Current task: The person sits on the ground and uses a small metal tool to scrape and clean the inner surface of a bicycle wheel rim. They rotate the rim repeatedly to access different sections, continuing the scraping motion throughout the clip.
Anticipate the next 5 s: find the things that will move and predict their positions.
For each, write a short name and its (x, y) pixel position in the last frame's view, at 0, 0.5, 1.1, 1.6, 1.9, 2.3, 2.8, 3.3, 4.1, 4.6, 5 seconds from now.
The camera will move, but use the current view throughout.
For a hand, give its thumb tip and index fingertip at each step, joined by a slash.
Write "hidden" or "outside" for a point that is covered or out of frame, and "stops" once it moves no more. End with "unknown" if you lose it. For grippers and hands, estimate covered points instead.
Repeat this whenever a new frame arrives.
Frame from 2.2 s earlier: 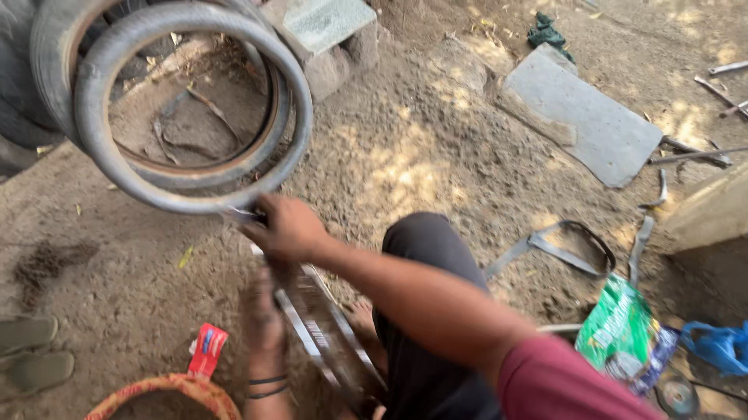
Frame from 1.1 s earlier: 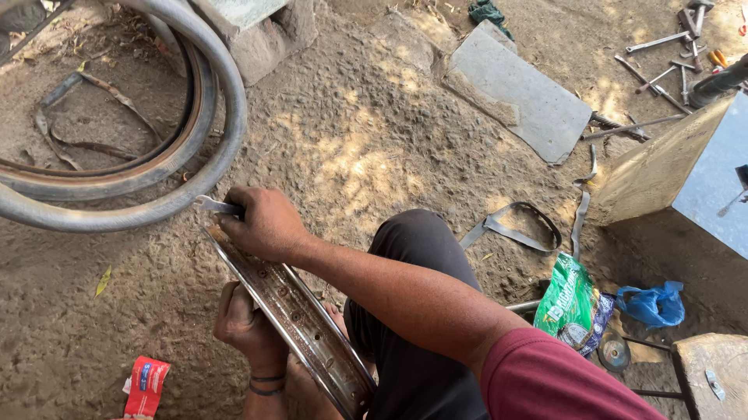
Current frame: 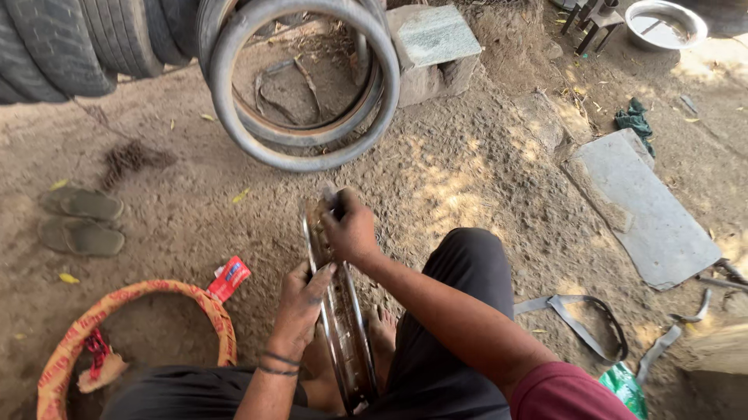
spoked metal wheel rim: (339, 306) (332, 298) (276, 279) (283, 280) (288, 280) (291, 286) (289, 280) (287, 278) (279, 277) (280, 275) (290, 301)
small metal wrench: (334, 202) (362, 269) (304, 302) (279, 316) (270, 311) (263, 337) (258, 297) (267, 307) (262, 294) (280, 337) (260, 299)
left hand: (332, 266)/(335, 267) (328, 269)/(335, 281) (218, 294)/(238, 292) (231, 315)/(246, 307) (236, 314)/(248, 311) (228, 319)/(238, 317) (231, 319)/(243, 314) (232, 318)/(243, 317) (235, 317)/(246, 319) (237, 315)/(247, 315) (242, 331)/(255, 325)
right hand: (327, 210)/(337, 212) (339, 264)/(338, 271) (310, 312)/(308, 303) (287, 320)/(290, 314) (276, 319)/(282, 310) (267, 347)/(265, 327) (259, 301)/(271, 292) (264, 306)/(267, 303) (266, 290)/(269, 285) (283, 348)/(278, 337) (259, 297)/(261, 279)

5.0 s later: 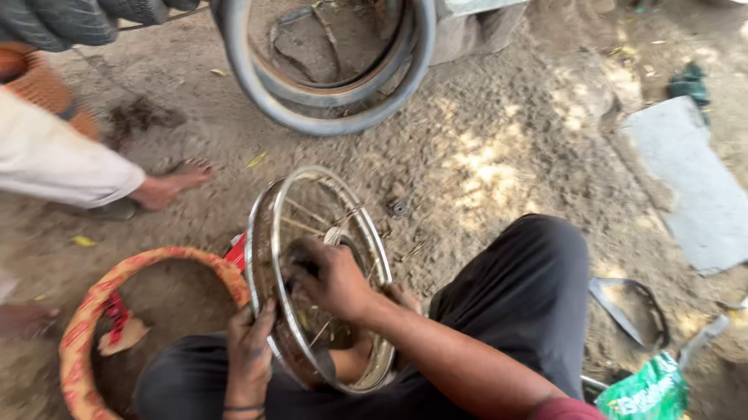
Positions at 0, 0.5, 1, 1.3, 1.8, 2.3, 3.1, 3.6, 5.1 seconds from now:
spoked metal wheel rim: (321, 278) (317, 278) (311, 281) (309, 282) (307, 279) (306, 285) (308, 273) (310, 267) (308, 275)
small metal wrench: (294, 278) (308, 332) (315, 294) (316, 330) (326, 329) (298, 288) (315, 333) (319, 337) (310, 339)
left hand: (271, 305)/(284, 299) (267, 306)/(279, 300) (269, 305)/(283, 302) (270, 305)/(283, 305) (273, 306)/(278, 323) (271, 311)/(283, 297) stops
right hand: (294, 276)/(297, 257) (306, 333)/(304, 332) (315, 303)/(319, 297) (311, 327)/(303, 318) (324, 323)/(320, 312) (306, 279)/(309, 268) (318, 334)/(313, 328) (317, 332)/(313, 316) (320, 345)/(311, 330)

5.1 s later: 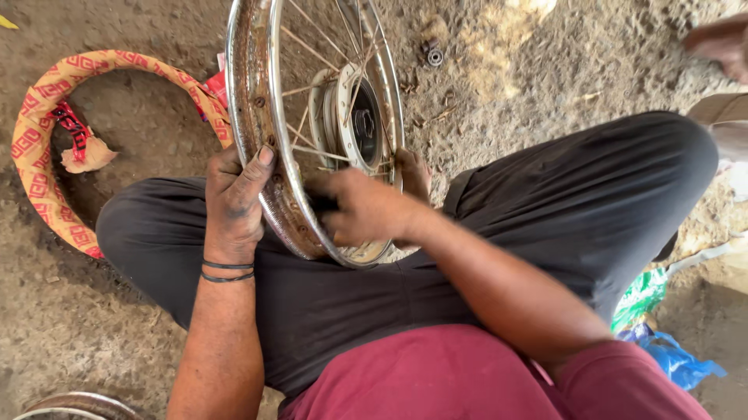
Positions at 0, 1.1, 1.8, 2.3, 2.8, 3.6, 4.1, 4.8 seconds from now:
spoked metal wheel rim: (320, 120) (322, 129) (318, 136) (324, 128) (349, 125) (419, 124) (465, 112) (446, 76)
small metal wrench: (316, 201) (302, 110) (296, 110) (313, 195) (351, 126) (428, 162) (494, 108) (502, 63)
left hand: (266, 153)/(279, 143) (265, 157)/(275, 139) (265, 157)/(285, 151) (260, 152)/(277, 150) (268, 131)/(281, 132) (368, 109)/(389, 118) (464, 76)/(486, 50) (464, 32)/(474, 22)
right hand: (328, 210)/(318, 191) (314, 133)/(321, 116) (298, 132)/(301, 96) (320, 206)/(309, 183) (342, 133)/(352, 123) (419, 161)/(421, 173) (483, 94)/(475, 97) (491, 45)/(483, 63)

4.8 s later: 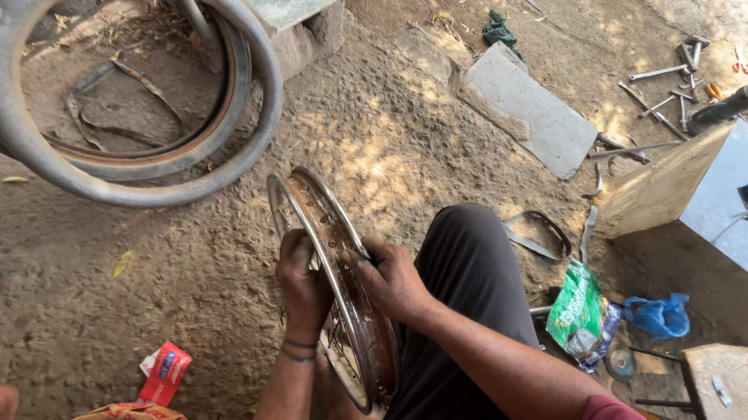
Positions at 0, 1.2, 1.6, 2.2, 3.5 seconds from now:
small metal wrench: (360, 253) (359, 256) (363, 260) (374, 268) (389, 259)
left hand: (322, 251)/(323, 242) (298, 249)/(307, 259) (324, 252)/(323, 247) (331, 265)/(323, 249) (335, 251)/(336, 253)
right hand: (344, 253)/(349, 259) (341, 260)/(350, 270) (342, 263)/(345, 268) (354, 272)/(346, 269) (371, 259)/(385, 276)

